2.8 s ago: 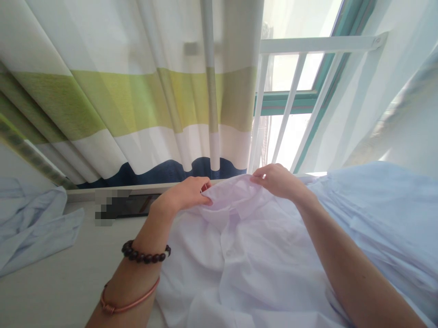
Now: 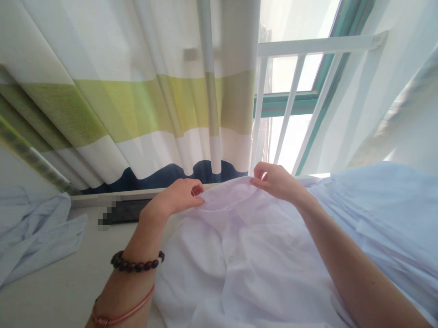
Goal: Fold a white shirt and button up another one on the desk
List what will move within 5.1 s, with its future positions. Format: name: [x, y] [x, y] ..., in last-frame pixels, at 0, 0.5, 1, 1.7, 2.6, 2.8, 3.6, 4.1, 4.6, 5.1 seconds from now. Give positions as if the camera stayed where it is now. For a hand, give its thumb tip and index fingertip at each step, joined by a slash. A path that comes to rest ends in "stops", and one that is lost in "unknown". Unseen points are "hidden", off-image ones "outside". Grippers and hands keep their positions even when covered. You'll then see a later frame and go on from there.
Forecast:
left hand: [202, 200]/[203, 197] [195, 185]/[201, 184] [221, 190]/[220, 194] [217, 187]/[218, 189] [210, 185]/[212, 190] [213, 190]/[211, 192] [207, 185]/[209, 188] [208, 180]/[202, 178] [204, 174]/[202, 178] [209, 187]/[207, 185]
right hand: [252, 181]/[254, 181] [254, 173]/[247, 178] [250, 179]/[244, 182] [237, 187]/[240, 187] [246, 178]/[238, 185] [244, 179]/[238, 185] [245, 177]/[244, 187] [257, 176]/[251, 178] [254, 171]/[261, 185] [249, 170]/[252, 180]

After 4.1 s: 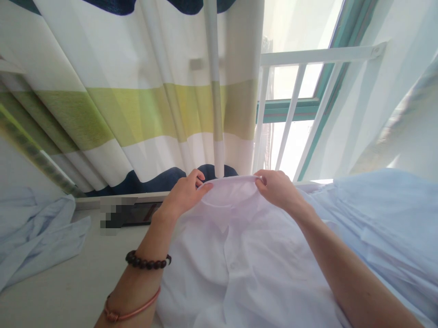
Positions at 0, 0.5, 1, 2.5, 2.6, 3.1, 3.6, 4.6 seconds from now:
white button-up shirt: [239, 269] [239, 267] [238, 268] [238, 266] [238, 266] [238, 267] [238, 265] [236, 238]
left hand: [211, 184]/[205, 183] [207, 179]/[205, 183] [212, 191]/[210, 190] [201, 192]/[205, 193] [199, 191]/[203, 192] [219, 201]/[219, 195] [219, 183]/[217, 186] [209, 162]/[208, 158]
right hand: [259, 181]/[253, 183] [256, 176]/[263, 190] [252, 175]/[254, 185] [256, 182]/[255, 189] [257, 185]/[253, 186] [247, 186]/[248, 192] [255, 175]/[252, 180] [242, 160]/[242, 156]

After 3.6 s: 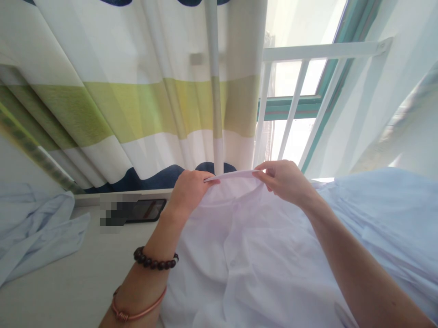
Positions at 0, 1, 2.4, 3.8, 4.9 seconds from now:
white button-up shirt: [237, 262] [236, 236] [236, 254] [254, 271] [260, 281]
left hand: [219, 181]/[217, 184] [210, 159]/[208, 156] [184, 218]/[184, 223] [213, 213]/[216, 214] [181, 234]/[203, 206]
right hand: [256, 173]/[253, 178] [242, 158]/[243, 154] [231, 199]/[234, 191] [243, 213]/[238, 227] [263, 199]/[254, 207]

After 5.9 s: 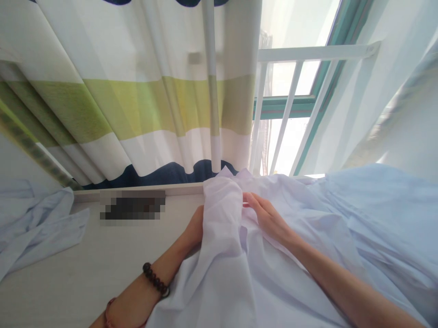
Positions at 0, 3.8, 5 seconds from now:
white button-up shirt: [250, 260] [251, 266] [243, 272]
right hand: [249, 195]/[236, 201] [266, 213]/[265, 199] [255, 212]/[258, 196]

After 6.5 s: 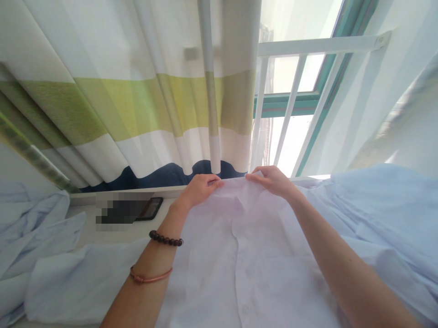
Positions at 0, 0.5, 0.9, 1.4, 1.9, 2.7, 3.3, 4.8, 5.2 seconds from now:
white button-up shirt: [242, 266] [241, 267] [242, 264] [241, 259] [240, 260] [237, 240] [238, 258] [241, 272] [241, 269]
left hand: [224, 182]/[223, 187] [222, 177]/[217, 181] [222, 185]/[219, 179] [213, 182]/[211, 181] [213, 180]/[215, 180] [210, 164]/[206, 162] [221, 200]/[222, 185] [229, 199]/[226, 198] [227, 201]/[225, 197]
right hand: [246, 174]/[252, 183] [253, 195]/[245, 185] [252, 182]/[252, 183] [251, 179]/[250, 179] [250, 177]/[248, 179] [242, 163]/[243, 164] [241, 197]/[237, 183] [232, 234]/[234, 231] [226, 267]/[241, 266]

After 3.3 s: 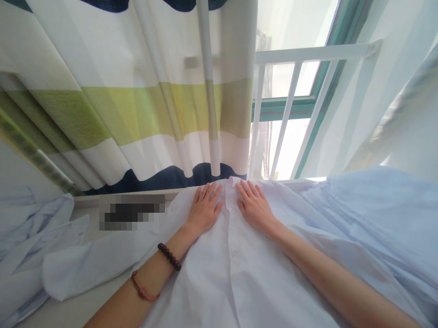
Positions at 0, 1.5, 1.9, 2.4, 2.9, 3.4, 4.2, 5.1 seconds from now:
white button-up shirt: [237, 259] [240, 272] [240, 269] [241, 268] [239, 267] [241, 268] [240, 271] [238, 247]
left hand: [221, 202]/[222, 188] [229, 201]/[225, 200] [227, 202]/[225, 198] [227, 201]/[224, 197] [234, 217]/[234, 206] [235, 211]/[232, 203] [235, 218]/[234, 203] [209, 177]/[208, 174]
right hand: [239, 199]/[236, 185] [231, 235]/[233, 232] [225, 267]/[240, 265] [226, 268]/[239, 266] [232, 265]/[242, 265] [236, 265]/[252, 266] [245, 226]/[244, 210] [262, 173]/[260, 173]

